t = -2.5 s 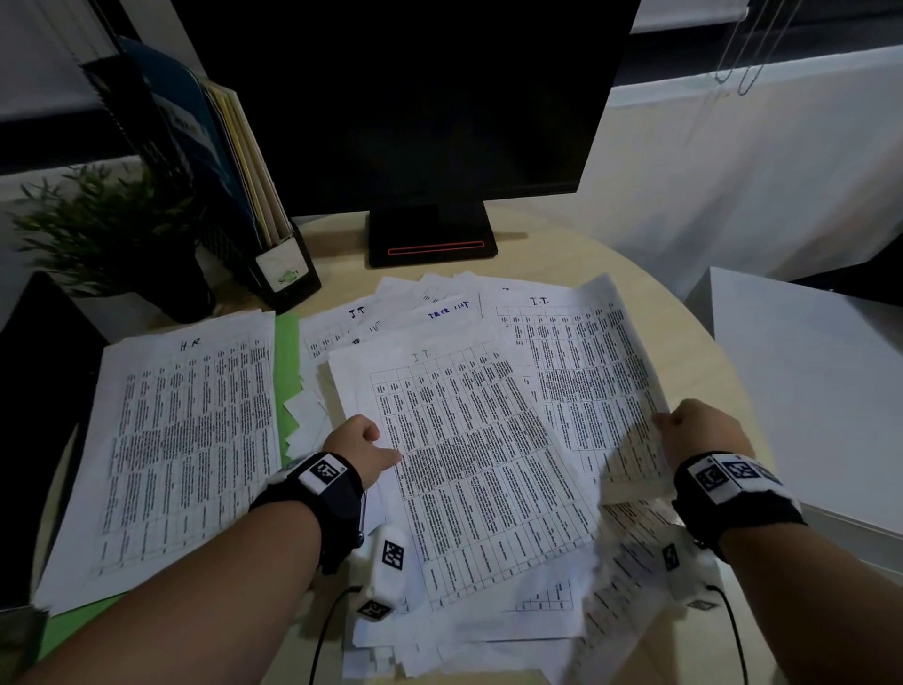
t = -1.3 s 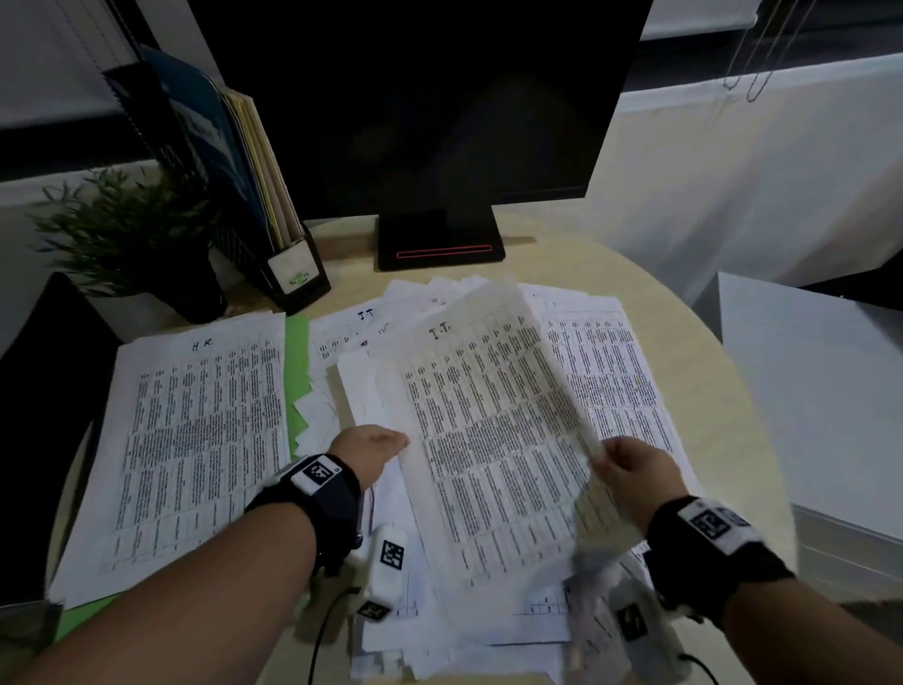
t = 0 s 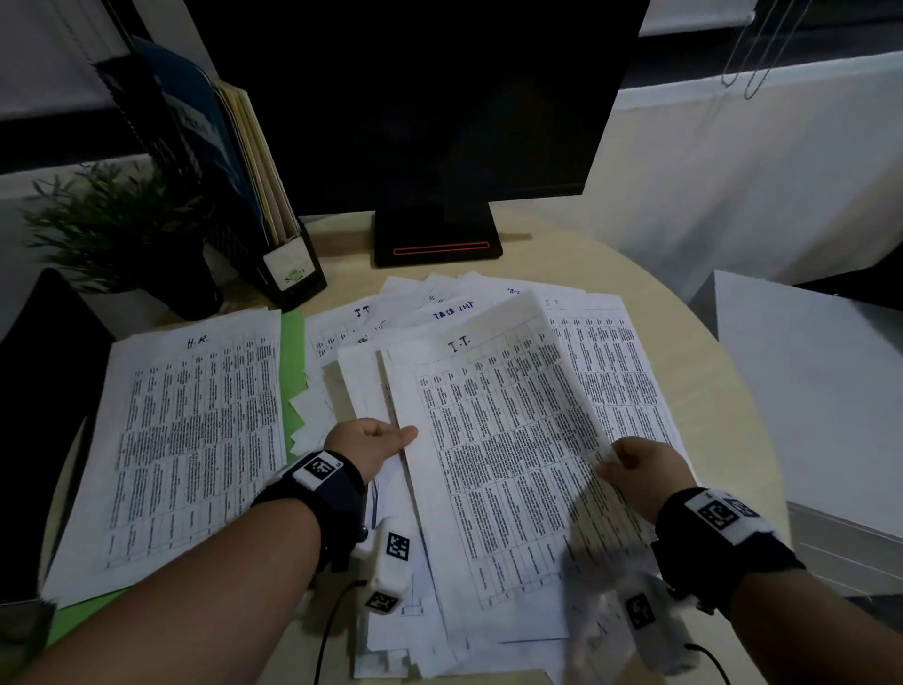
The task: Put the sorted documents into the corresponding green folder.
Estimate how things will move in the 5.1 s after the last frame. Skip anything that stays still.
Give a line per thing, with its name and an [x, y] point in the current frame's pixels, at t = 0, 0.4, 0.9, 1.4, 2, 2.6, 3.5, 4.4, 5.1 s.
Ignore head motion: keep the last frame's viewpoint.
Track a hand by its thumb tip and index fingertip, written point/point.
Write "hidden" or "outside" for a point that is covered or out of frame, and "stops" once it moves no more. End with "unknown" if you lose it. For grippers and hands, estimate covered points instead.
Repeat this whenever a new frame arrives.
stack of printed sheets marked I.T.: [473, 487] [484, 472] [483, 479] [468, 489] [497, 456] [469, 484] [484, 492] [505, 478] [495, 477]
left hand: [413, 429]/[398, 442] [404, 426]/[401, 428] [401, 428]/[395, 437] [392, 432]/[381, 441] [400, 403]/[399, 414] [403, 434]/[395, 435] [418, 431]/[405, 443] [416, 419]/[409, 421] [451, 414]/[397, 403]
right hand: [597, 467]/[621, 478] [596, 463]/[618, 480] [588, 460]/[600, 472] [621, 451]/[632, 454] [600, 441]/[604, 452] [672, 453]/[670, 461] [629, 451]/[640, 462] [599, 467]/[613, 481] [567, 470]/[571, 464]

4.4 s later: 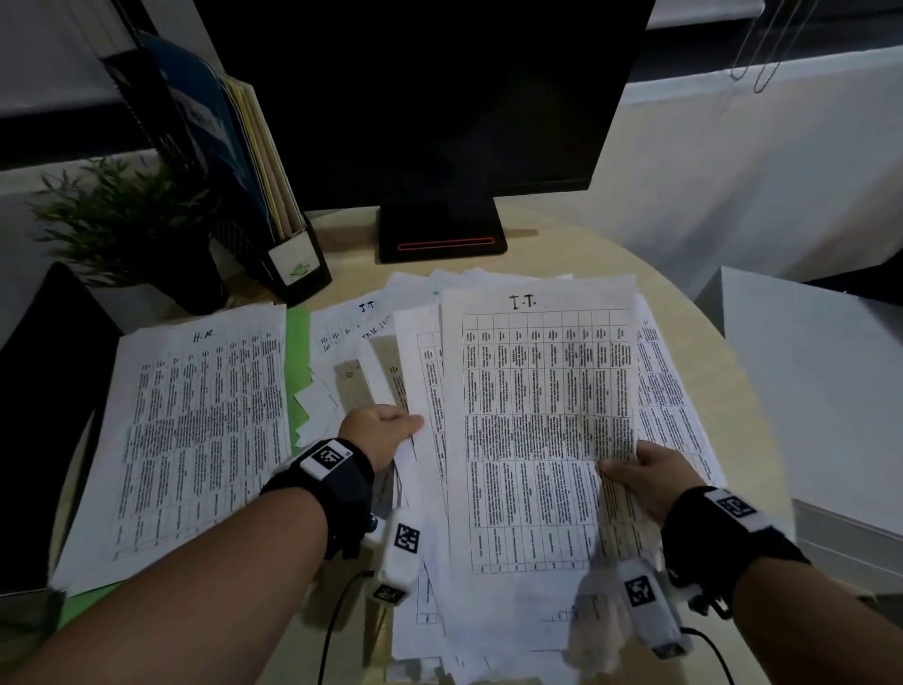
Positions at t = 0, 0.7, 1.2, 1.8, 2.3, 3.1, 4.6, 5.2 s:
stack of printed sheets marked I.T.: [508, 473] [499, 472] [538, 376] [584, 288] [521, 349] [503, 463] [620, 299] [628, 265]
printed sheet with faint I.T. heading: [670, 395] [670, 395] [670, 395] [670, 395] [670, 395] [723, 270] hidden hidden
left hand: [420, 414]/[413, 415] [455, 409]/[401, 398] [467, 379]/[460, 377] [555, 310]/[476, 290] [469, 364]/[465, 346] [446, 457]/[431, 439] [569, 320]/[497, 236] [534, 274]/[521, 255]
right hand: [603, 463]/[617, 477] [571, 465]/[575, 460] [611, 390]/[640, 361] [658, 304]/[727, 263] [646, 321]/[681, 329] [752, 324]/[760, 330] [745, 281]/[812, 209] [734, 278]/[805, 214]

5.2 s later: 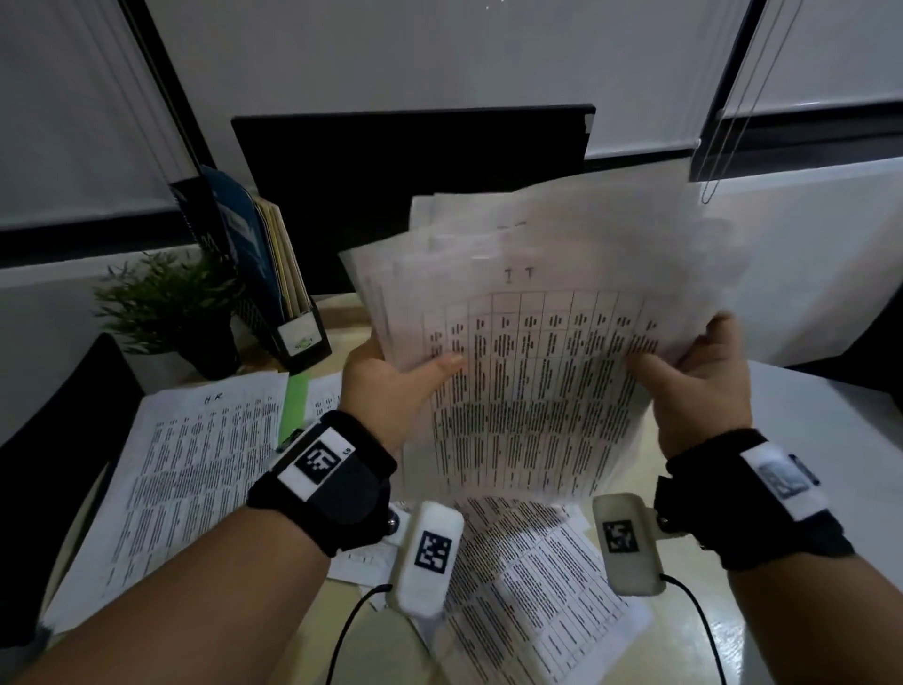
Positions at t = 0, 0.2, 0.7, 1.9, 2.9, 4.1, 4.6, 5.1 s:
stack of printed sheets marked I.T.: [536, 346] [516, 403] [518, 376] [501, 392] [502, 401] [497, 420] [519, 421] [336, 473]
left hand: [461, 352]/[450, 337] [469, 398]/[443, 354] [464, 382]/[454, 367] [366, 418]/[350, 382] [400, 437]/[390, 411] [402, 434]/[380, 399] [466, 391]/[480, 381] [281, 433]/[279, 415]
right hand: [627, 358]/[666, 311] [567, 415]/[606, 359] [602, 356]/[710, 279] [622, 409]/[629, 400] [591, 418]/[605, 406] [601, 427]/[610, 402] [591, 390]/[599, 380] [407, 482]/[430, 467]

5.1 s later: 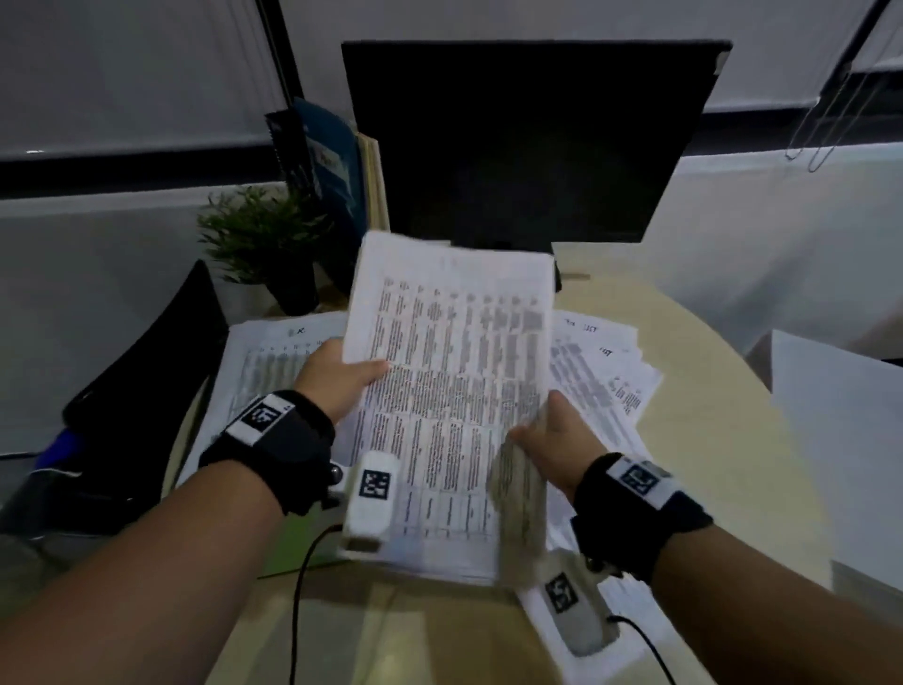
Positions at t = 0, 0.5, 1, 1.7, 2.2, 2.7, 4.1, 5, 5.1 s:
stack of printed sheets marked I.T.: [449, 403] [261, 508] [270, 489] stops
printed sheet marked I.T. in blue: [572, 520] [572, 520] [572, 520] [574, 512] [593, 475] [570, 524] [286, 496] [252, 486] [252, 486]
bunch of printed sheets marked TASK LIST: hidden [483, 384] [483, 384] [483, 384] [533, 359] [542, 370] [542, 370] [565, 459] [567, 460]
left hand: [387, 363]/[381, 346] [203, 479]/[204, 471] [352, 414]/[347, 393] [492, 445]/[475, 415] [488, 443]/[476, 413] [510, 458]/[497, 426] [238, 435]/[195, 406] [541, 463]/[469, 427] [542, 463]/[469, 429]
right hand: [507, 421]/[527, 410] [321, 496]/[345, 481] [481, 444]/[503, 434] [635, 475]/[648, 460] [658, 473]/[669, 480] [631, 521]/[648, 527] [354, 471]/[398, 449] [603, 491]/[641, 448] [608, 465]/[632, 446]

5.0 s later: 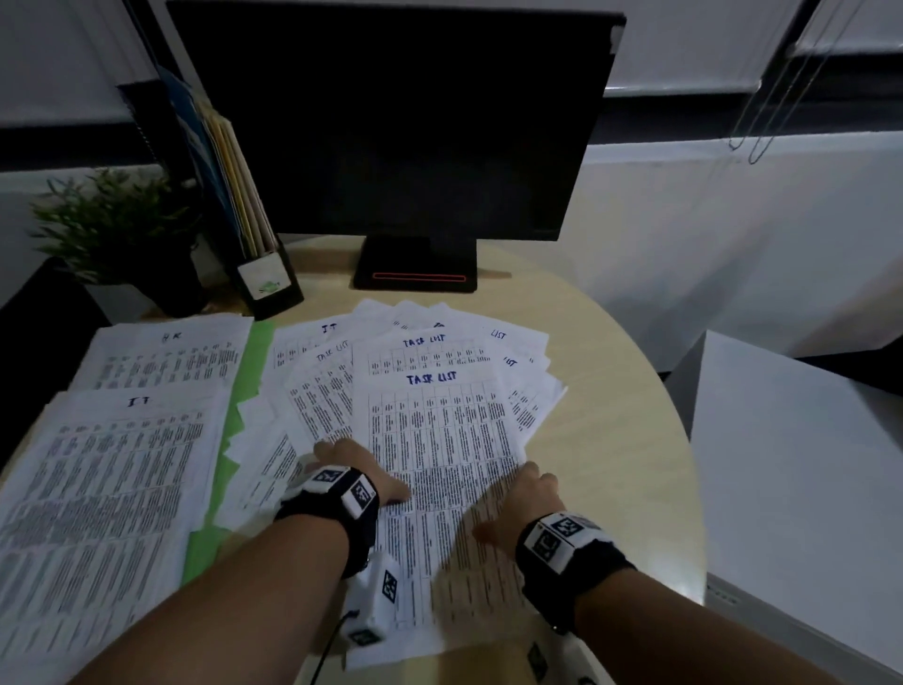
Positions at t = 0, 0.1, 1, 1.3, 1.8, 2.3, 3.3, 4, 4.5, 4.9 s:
bunch of printed sheets marked TASK LIST: [440, 487] [442, 488] [452, 506] [439, 491] [430, 499] [428, 504] [409, 509] [357, 498] [358, 491] [361, 498]
left hand: [411, 492]/[344, 449] [413, 492]/[344, 451] [323, 418]/[276, 443] [345, 452]/[290, 437] [339, 468]/[306, 433] [344, 473]/[298, 419] [363, 472]/[337, 414] [305, 462]/[291, 455] [300, 464]/[295, 450] [301, 467]/[298, 440]
right hand: [472, 525]/[526, 473] [482, 496]/[514, 473] [520, 489]/[517, 500] [502, 459]/[498, 466] [453, 471]/[470, 446] [446, 480]/[482, 437] [459, 485]/[480, 460] [450, 427]/[456, 430] [433, 446]/[443, 431] [427, 403]/[442, 402]

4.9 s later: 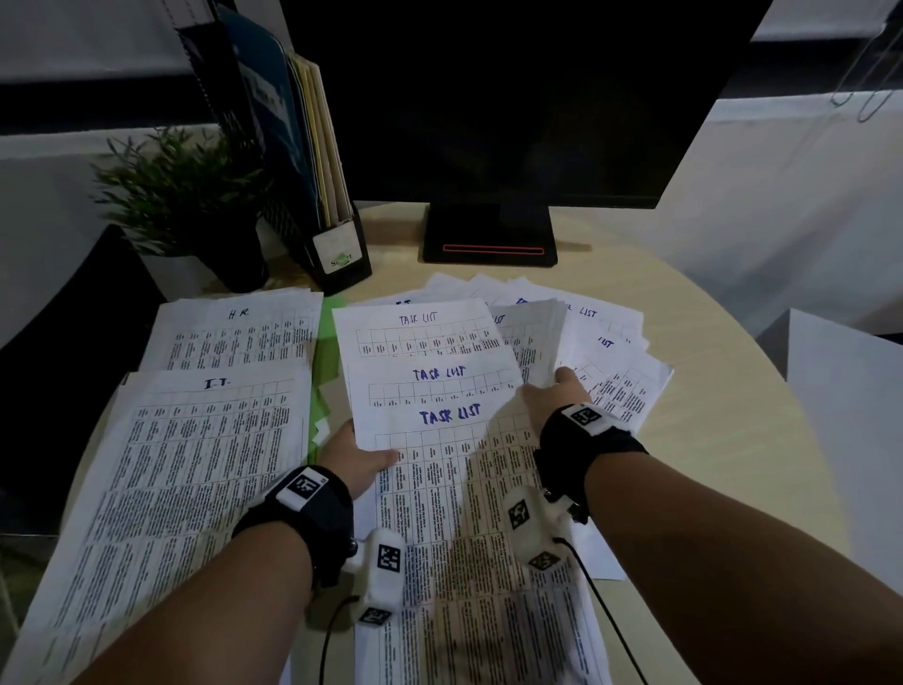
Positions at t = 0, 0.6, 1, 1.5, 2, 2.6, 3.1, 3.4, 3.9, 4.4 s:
bunch of printed sheets marked TASK LIST: [459, 487] [476, 524] [483, 554] [487, 566] [444, 618] [483, 591] [488, 576] [486, 576] [482, 574] [447, 558]
printed sheet marked TASK LIST: hidden hidden hidden [690, 503] [552, 487] [498, 541] [485, 524] [484, 525] [484, 523] [450, 513]
printed sheet marked TASK LIST: [533, 353] [651, 525] [663, 574] [620, 559] [633, 560] [648, 562] [645, 561] [653, 565] [636, 574] [597, 570]
left hand: [395, 454]/[385, 424] [420, 475]/[420, 448] [438, 511]/[428, 477] [410, 494]/[418, 433] [408, 469]/[408, 473] [429, 519]/[424, 452] [409, 505]/[430, 481] [408, 506]/[429, 479] [411, 505]/[431, 480] [374, 494]/[394, 466]
right hand: [529, 387]/[541, 386] [678, 473]/[686, 470] [634, 538]/[711, 498] [768, 497]/[777, 514] [658, 471]/[648, 455] [630, 533]/[699, 510] [725, 527]/[724, 505] [725, 513]/[732, 483] [651, 542]/[648, 547] [627, 571]/[649, 553]

